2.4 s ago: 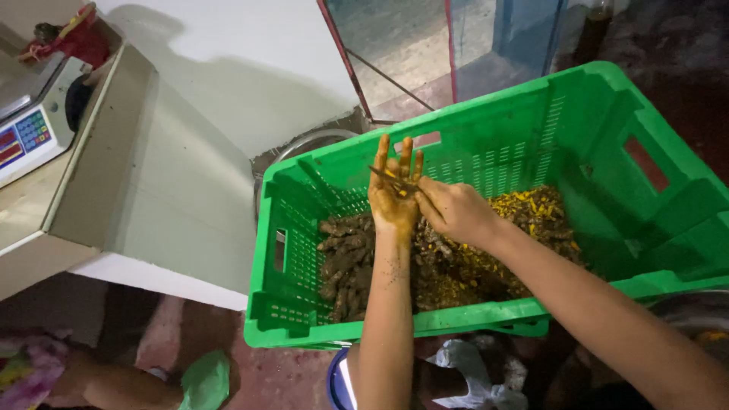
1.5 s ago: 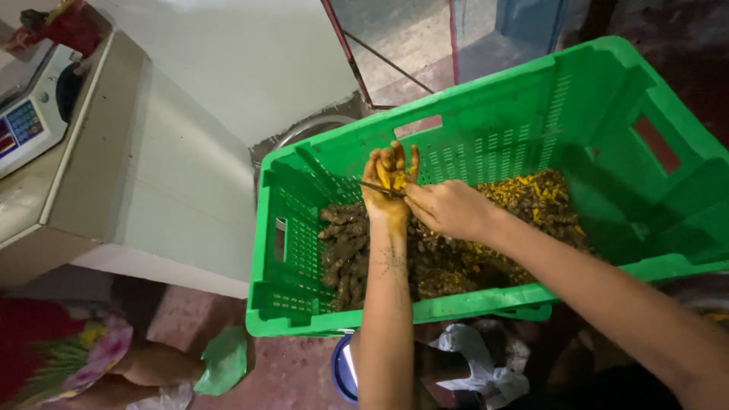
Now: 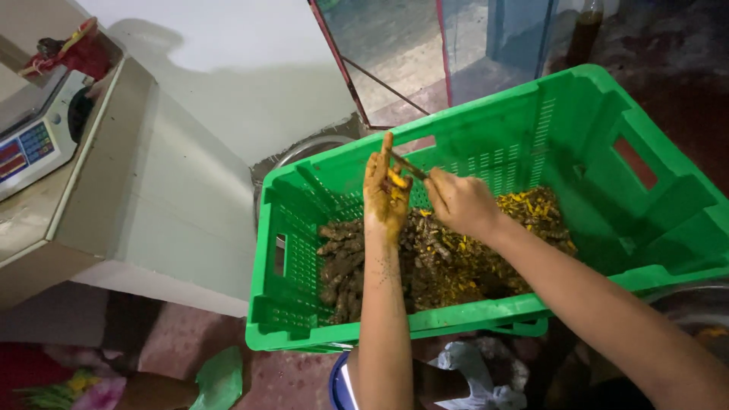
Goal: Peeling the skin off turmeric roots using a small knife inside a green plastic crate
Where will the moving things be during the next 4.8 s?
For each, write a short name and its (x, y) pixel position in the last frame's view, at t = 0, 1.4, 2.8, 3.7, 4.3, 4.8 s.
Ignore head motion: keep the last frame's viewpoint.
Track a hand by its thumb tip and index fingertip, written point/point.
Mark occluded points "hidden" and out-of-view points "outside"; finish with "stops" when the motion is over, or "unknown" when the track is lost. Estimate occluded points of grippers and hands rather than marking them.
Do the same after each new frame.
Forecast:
small knife: (415, 170) (407, 174) (445, 156) (403, 170) (389, 190) (393, 184)
small turmeric root: (398, 179) (402, 180) (418, 185) (405, 185) (388, 184) (386, 192)
left hand: (384, 154)/(379, 154) (401, 171)/(408, 141) (414, 174)/(416, 147) (406, 164)/(417, 149) (388, 167)/(388, 157) (385, 172)/(389, 160)
right hand: (427, 185)/(428, 175) (424, 186)/(424, 178) (423, 166)/(428, 166) (420, 186)/(418, 178) (407, 202)/(403, 196) (411, 199)/(407, 187)

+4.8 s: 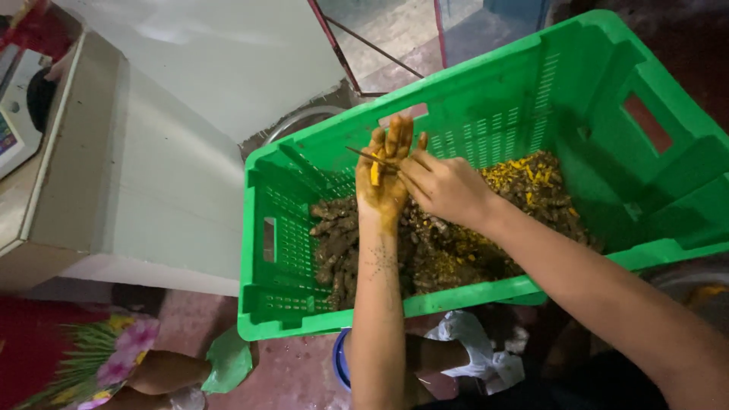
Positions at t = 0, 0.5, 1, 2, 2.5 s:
small knife: (382, 162) (379, 190) (382, 170) (389, 158) (391, 175)
small turmeric root: (376, 170) (364, 188) (376, 181) (387, 167) (387, 165)
left hand: (373, 148)/(378, 134) (357, 153)/(354, 150) (359, 142)/(375, 140) (376, 130)/(391, 149) (382, 139)/(389, 155)
right hand: (403, 178)/(398, 165) (391, 199)/(392, 188) (390, 199)/(399, 180) (402, 178)/(406, 170) (404, 188)/(408, 175)

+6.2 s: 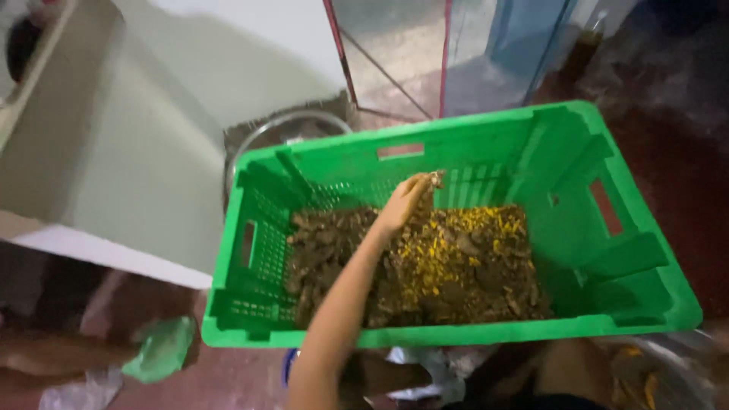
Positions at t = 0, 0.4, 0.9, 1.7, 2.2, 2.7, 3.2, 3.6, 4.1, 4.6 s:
small knife: hidden (421, 161) (432, 173) (426, 168) (406, 185) (397, 203) (395, 197) (398, 185) (402, 186) (405, 180)
knobby turmeric root: (431, 187) (424, 180) (429, 179) (415, 184) (406, 188) (398, 182) (395, 168) (402, 158) (404, 161) (389, 156)
left hand: (431, 185)/(441, 186) (413, 173)/(424, 169) (422, 175)/(424, 177) (415, 170)/(422, 160) (374, 167)/(415, 166) (356, 163)/(402, 167) (353, 152)/(400, 148) (355, 146)/(406, 137) (358, 149)/(398, 131) (350, 152)/(371, 134)

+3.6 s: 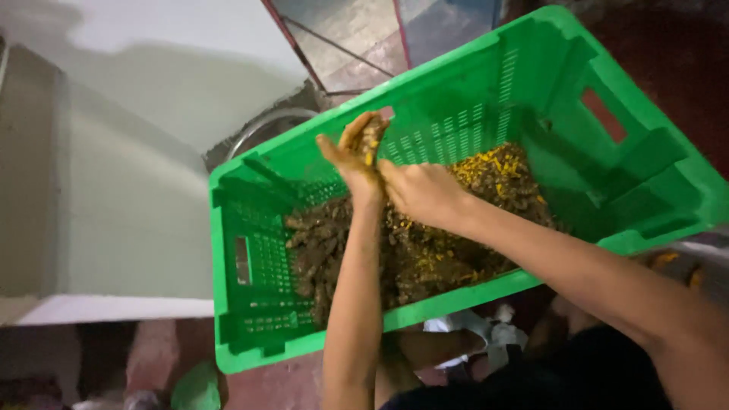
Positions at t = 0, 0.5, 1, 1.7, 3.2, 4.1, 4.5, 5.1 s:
small knife: (375, 169) (379, 169) (380, 161) (382, 146) (371, 166) (392, 145) (421, 127) (398, 161)
knobby turmeric root: (371, 139) (374, 142) (356, 141) (370, 149) (378, 155) (399, 146) stops
left hand: (318, 140)/(370, 115) (321, 143)/(360, 112) (312, 149)/(332, 124) (357, 134)/(370, 113) (371, 147)/(376, 130) (399, 157)/(399, 153) (400, 165)/(400, 162) (401, 170)/(400, 163)
right hand: (393, 183)/(380, 169) (395, 178)/(386, 167) (404, 182)/(395, 167) (399, 165)/(394, 150) (411, 163)/(386, 157) (422, 150)/(417, 146) (454, 142)/(444, 137) (435, 163)/(419, 157)

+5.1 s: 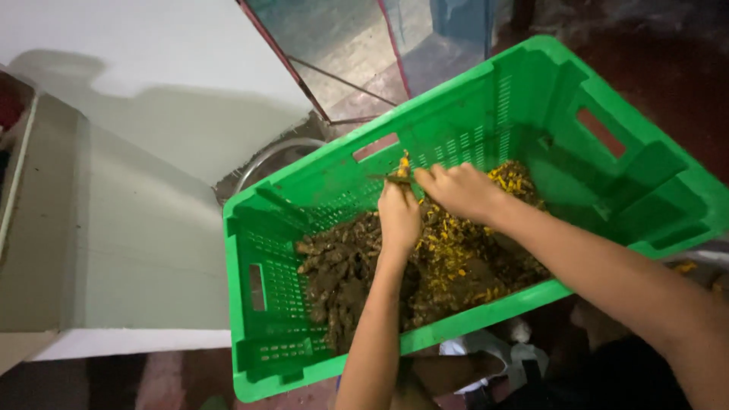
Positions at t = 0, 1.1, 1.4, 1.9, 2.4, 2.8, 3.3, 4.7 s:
small knife: (401, 180) (418, 147) (423, 138) (436, 150) (403, 171) (419, 166) (404, 174) (395, 175)
knobby turmeric root: (403, 169) (408, 170) (415, 164) (419, 163) hidden hidden hidden (390, 184)
left hand: (403, 188)/(402, 182) (407, 189)/(397, 179) (411, 180)/(405, 170) (418, 176)/(405, 159) (417, 190)/(401, 176) (439, 192)/(409, 170) (414, 189)/(401, 177) (396, 182)/(390, 177)
right hand: (436, 180)/(421, 176) (471, 156)/(468, 143) (431, 157)/(440, 147) (425, 155)/(432, 151) (398, 176)/(407, 167) (406, 168)/(417, 158) (408, 179)/(411, 169) (406, 181)/(422, 157)

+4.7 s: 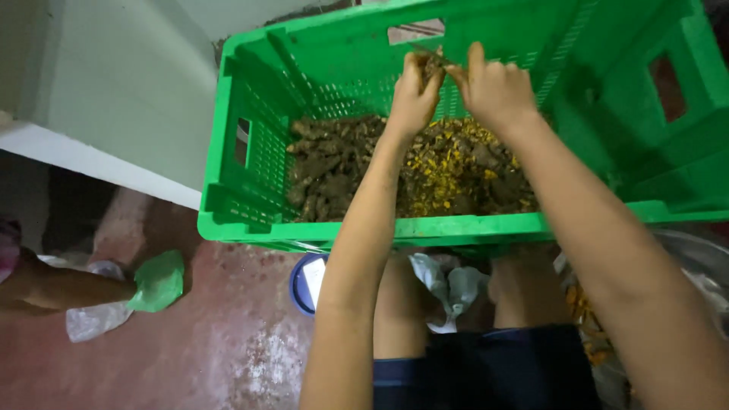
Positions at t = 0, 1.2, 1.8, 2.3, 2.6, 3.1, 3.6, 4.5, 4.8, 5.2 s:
small knife: (440, 58) (472, 48) (421, 68) (421, 74) (418, 61) (481, 49) (434, 63) (436, 59) (462, 55) (477, 41)
knobby turmeric root: (432, 66) (441, 45) (429, 51) (427, 52) (425, 55) (429, 63) (439, 61) (438, 55) (441, 60) (451, 57)
left hand: (440, 64)/(434, 58) (444, 56)/(438, 58) (411, 59)/(424, 73) (413, 66)/(422, 79) (403, 64)/(414, 71) (414, 71)/(423, 79) (433, 70)/(431, 70) (443, 62)/(440, 64) (437, 64)/(443, 76) (447, 63)/(451, 62)
right hand: (451, 67)/(477, 47) (483, 52)/(497, 44) (433, 72)/(449, 60) (433, 73)/(450, 62) (436, 68)/(456, 45) (489, 58)/(508, 49) (450, 70)/(464, 51) (453, 70)/(467, 54) (471, 67)/(482, 52) (484, 50)/(494, 52)

